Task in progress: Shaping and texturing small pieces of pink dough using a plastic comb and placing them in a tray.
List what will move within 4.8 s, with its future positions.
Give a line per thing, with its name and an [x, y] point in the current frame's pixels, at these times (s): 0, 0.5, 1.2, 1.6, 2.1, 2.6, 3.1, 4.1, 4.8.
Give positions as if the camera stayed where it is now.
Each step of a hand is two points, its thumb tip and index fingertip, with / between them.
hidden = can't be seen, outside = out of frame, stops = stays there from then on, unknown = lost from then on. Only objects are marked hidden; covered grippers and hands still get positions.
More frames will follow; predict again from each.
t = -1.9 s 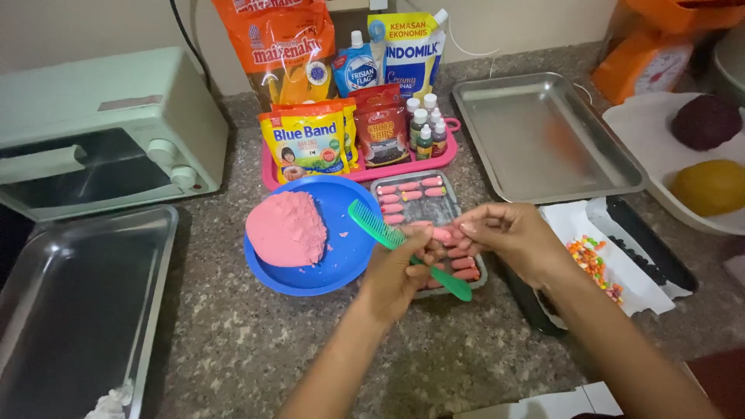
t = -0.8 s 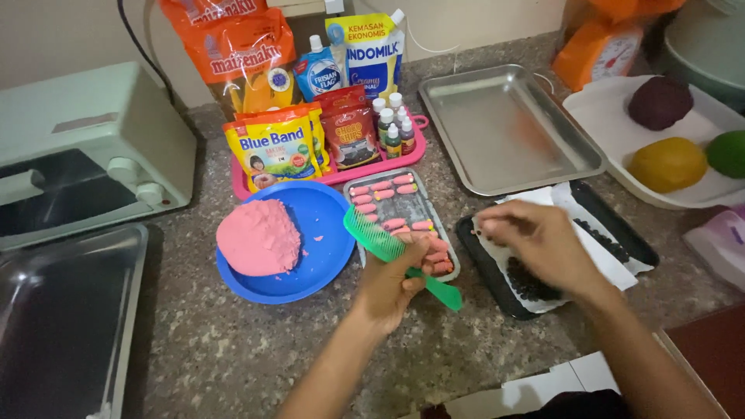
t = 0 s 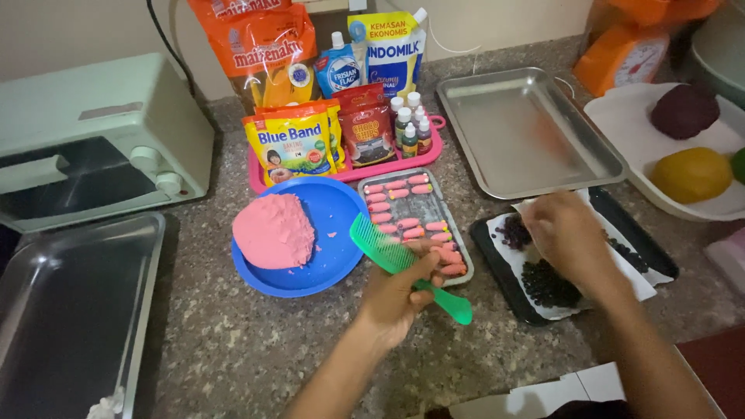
green plastic comb: [409, 267] [370, 288] [312, 310] [320, 303] [235, 234] [210, 225] [209, 227] [275, 233] [293, 233]
small pink dough piece: [447, 254] [406, 276] [330, 307] [289, 284] [240, 257] [220, 242] [219, 244] hidden [299, 258]
left hand: [433, 258]/[438, 246] [393, 273]/[399, 263] [305, 285]/[335, 275] [306, 275]/[341, 265] [197, 226]/[222, 188] [173, 216]/[188, 183] [171, 219]/[187, 186] [255, 206]/[276, 190] [276, 216]/[294, 196]
right hand: [527, 217]/[531, 226] [404, 280]/[399, 266] [330, 242]/[327, 229] [322, 299]/[325, 316] [299, 187]/[298, 180] [267, 219]/[282, 209] [280, 208]/[283, 206] [270, 268]/[264, 266] [296, 247]/[294, 244]

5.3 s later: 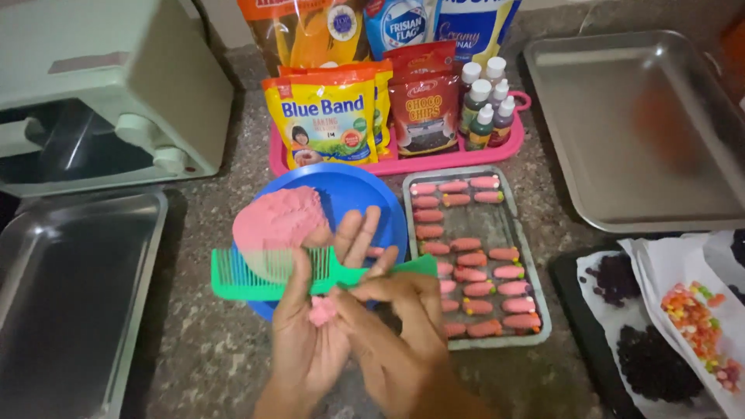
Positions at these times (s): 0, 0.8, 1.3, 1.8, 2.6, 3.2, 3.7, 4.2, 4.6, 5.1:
green plastic comb: [324, 275] [345, 282] [350, 283] [345, 278] [337, 277] [337, 277] [340, 278] [334, 278] [336, 273] [341, 278]
small pink dough piece: [322, 310] [341, 320] [342, 321] [337, 318] [330, 317] stops
pink dough roll with sprinkles: [521, 321] [518, 326] [515, 329] [507, 289] [481, 216] [489, 216] stops
left hand: [299, 247]/[355, 217] [323, 256]/[354, 249] [328, 258]/[361, 246] [322, 257]/[357, 239] [313, 253]/[349, 236] [312, 253]/[348, 235] [316, 253]/[349, 235] [310, 252]/[342, 234] [313, 249]/[341, 231] [321, 251]/[345, 231]
right hand: [344, 318]/[336, 292] [443, 337]/[433, 331] [510, 327]/[505, 329] [513, 289]/[512, 294] [490, 213]/[482, 207] [504, 214]/[498, 206] [520, 326]/[510, 348] [507, 329]/[526, 332] [515, 318]/[528, 324] [727, 302]/[726, 293]

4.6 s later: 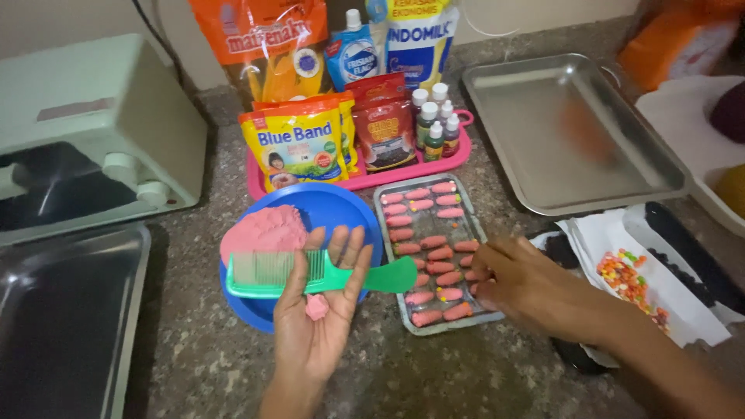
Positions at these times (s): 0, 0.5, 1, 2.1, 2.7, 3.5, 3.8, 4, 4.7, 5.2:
right hand: [479, 293]/[490, 297] [640, 258]/[638, 251] [470, 222]/[458, 225] [461, 213]/[461, 213] [461, 212]/[463, 211] [458, 211]/[457, 204] [452, 205]/[453, 205] [456, 212]/[443, 205] [450, 211]/[446, 207] [462, 252]/[464, 247]

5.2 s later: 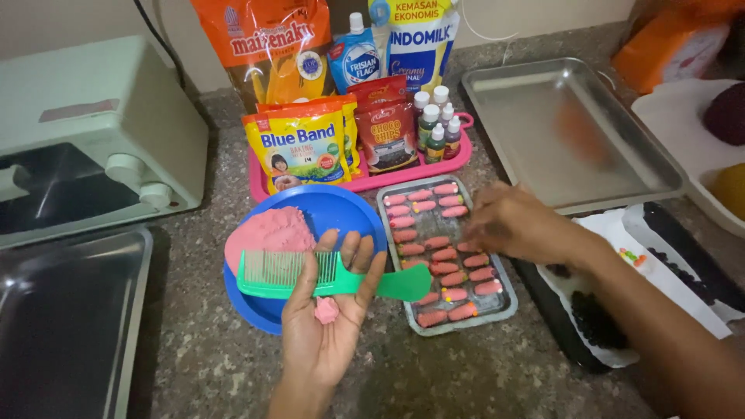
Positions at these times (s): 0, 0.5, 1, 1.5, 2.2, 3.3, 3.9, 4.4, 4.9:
pink dough roll with sprinkles: [469, 246] [459, 228] stops
pink dough roll with sprinkles: [476, 261] [476, 261] [476, 261] [474, 260] [463, 238] stops
pink dough roll with sprinkles: [482, 274] [482, 274] [482, 274] [482, 274] [482, 274] [469, 253] stops
right hand: [466, 253]/[467, 248] [460, 233]/[458, 229] [459, 229]/[458, 219] [475, 264]/[466, 259] [461, 244]/[461, 240] [470, 256]/[463, 248] [482, 301]/[480, 286] [477, 283]/[481, 277] [484, 300]/[474, 282]

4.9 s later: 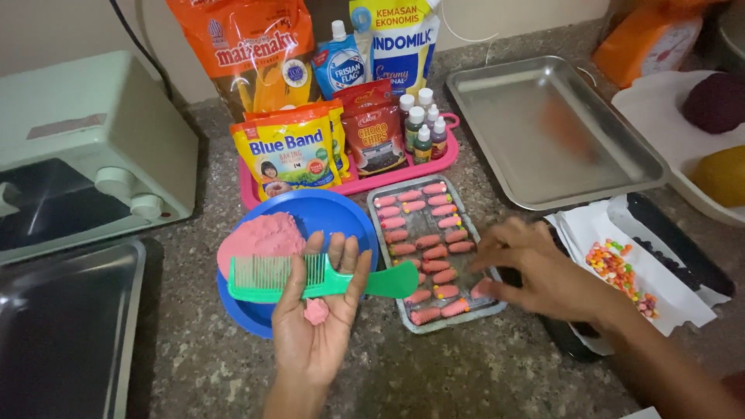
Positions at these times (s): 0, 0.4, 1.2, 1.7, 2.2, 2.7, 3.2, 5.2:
green plastic comb: [322, 278] [322, 277] [321, 276] [329, 280] [322, 288] [319, 279] [326, 301] [341, 297]
pink dough roll with sprinkles: [480, 290] [469, 273] [462, 258] [462, 261] stops
left hand: [294, 259]/[318, 240] [294, 260]/[317, 239] [291, 258]/[316, 239] [305, 258]/[332, 242] [299, 268]/[339, 242] [278, 253]/[321, 233] [277, 248]/[348, 243] [270, 281]/[288, 233]
right hand: [474, 294]/[464, 278] [466, 271]/[468, 273] [459, 260]/[468, 260] [410, 276]/[385, 269] [317, 332]/[305, 326] [303, 321]/[294, 316] [315, 320]/[318, 329] [253, 285]/[232, 229]

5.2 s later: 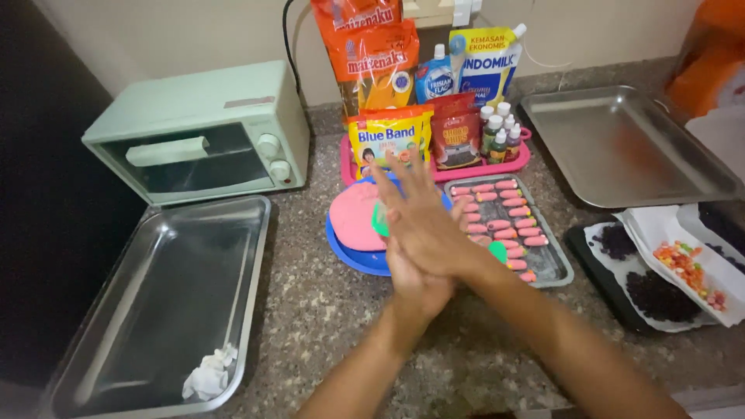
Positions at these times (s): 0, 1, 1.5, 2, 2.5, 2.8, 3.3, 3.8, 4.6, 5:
green plastic comb: [438, 236] [442, 232] [419, 230] [429, 236] [437, 236] [448, 246] [451, 243] [434, 234] [450, 243] [462, 248]
small pink dough piece: hidden hidden hidden hidden hidden hidden [448, 235] [432, 226] [448, 229] [455, 230]
left hand: [385, 216]/[403, 181] [377, 224]/[407, 196] [376, 210]/[414, 184] [380, 206]/[419, 178] [378, 211]/[437, 197] [397, 203]/[450, 182] [419, 216]/[469, 204] [417, 208]/[454, 194] [427, 215]/[478, 206] [437, 213]/[480, 212]
right hand: [384, 205]/[374, 165] [475, 226]/[420, 163] [387, 245]/[382, 208] [409, 238]/[407, 204] [403, 231]/[399, 186] [425, 195]/[424, 155] [441, 153]/[447, 127] [439, 221]/[434, 203] [433, 176]/[444, 184] [466, 182]/[455, 183]

